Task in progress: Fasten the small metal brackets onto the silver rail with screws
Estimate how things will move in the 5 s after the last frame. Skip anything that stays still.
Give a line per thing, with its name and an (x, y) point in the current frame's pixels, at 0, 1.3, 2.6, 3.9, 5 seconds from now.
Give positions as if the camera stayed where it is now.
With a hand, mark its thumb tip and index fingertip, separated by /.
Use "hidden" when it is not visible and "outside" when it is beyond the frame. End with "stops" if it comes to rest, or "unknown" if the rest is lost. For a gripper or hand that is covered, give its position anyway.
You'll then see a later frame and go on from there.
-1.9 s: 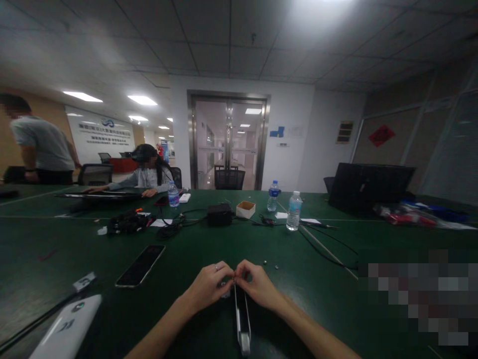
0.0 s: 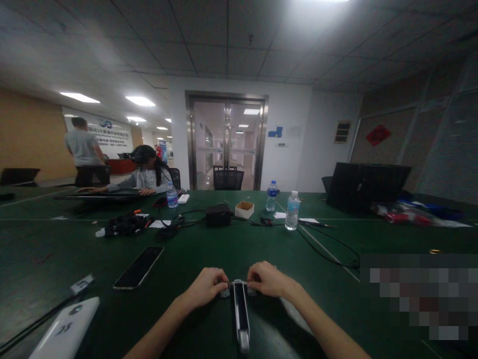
small silver screw: hidden hidden (264, 263) (248, 280) hidden
right hand: (250, 285)/(250, 286) (249, 284)/(249, 285) (267, 266)/(260, 258) (250, 281)/(249, 283) (251, 283)/(248, 284)

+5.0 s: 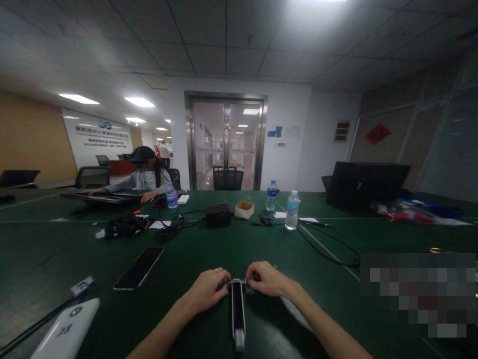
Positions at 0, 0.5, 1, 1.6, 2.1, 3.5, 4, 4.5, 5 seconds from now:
right hand: (251, 283)/(248, 284) (250, 280)/(247, 282) (251, 286)/(249, 284) (250, 282)/(248, 285) (251, 286)/(249, 285) (252, 281)/(247, 282) (250, 286)/(249, 284) (266, 266)/(261, 260) (275, 267)/(266, 266)

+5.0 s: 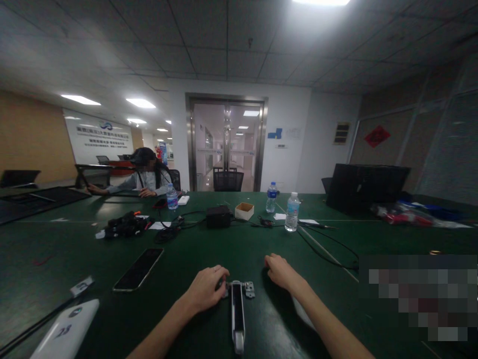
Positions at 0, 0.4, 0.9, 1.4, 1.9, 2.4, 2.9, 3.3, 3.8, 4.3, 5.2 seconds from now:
right hand: (275, 269)/(266, 268) (268, 271)/(262, 266) (237, 283)/(231, 275) (237, 273)/(237, 266) (252, 286)/(250, 286) stops

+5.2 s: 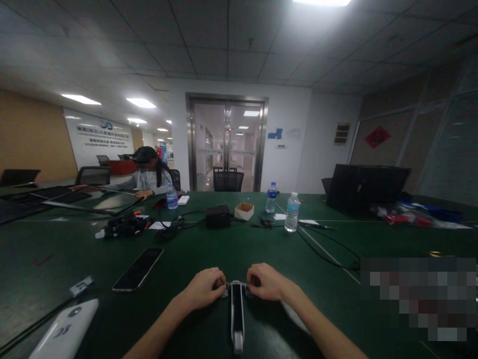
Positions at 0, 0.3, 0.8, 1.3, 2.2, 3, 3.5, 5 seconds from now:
silver rail with black channel: (237, 315) (237, 315) (237, 315) (237, 315) (237, 316) (250, 274) hidden hidden
small metal bracket: (224, 293) (224, 293) (225, 293) (225, 293) (224, 294) (242, 270) (284, 240) hidden
right hand: (251, 288)/(250, 287) (251, 288)/(250, 287) (250, 288)/(250, 287) (250, 287)/(250, 287) (242, 284)/(240, 278) (257, 275)/(244, 263) (291, 242)/(285, 236) (292, 240)/(290, 236)

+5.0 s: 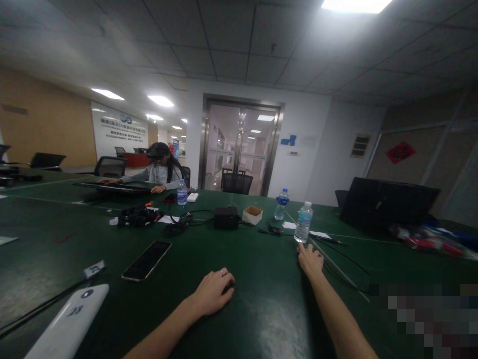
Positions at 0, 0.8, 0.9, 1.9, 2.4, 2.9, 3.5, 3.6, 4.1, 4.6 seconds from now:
right hand: (303, 251)/(300, 246) (303, 251)/(301, 249) (303, 252)/(301, 250) (305, 255)/(304, 251) (302, 253)/(315, 254) stops

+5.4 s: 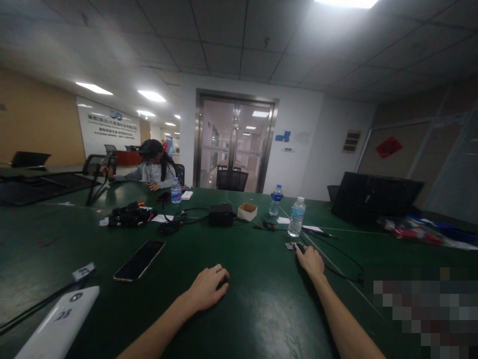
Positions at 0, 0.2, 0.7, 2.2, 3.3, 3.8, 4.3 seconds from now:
right hand: (298, 250)/(306, 250) (297, 250)/(302, 250) (295, 249)/(299, 250) (301, 250)/(298, 245) (300, 249)/(302, 243) (302, 246)/(302, 248) unknown

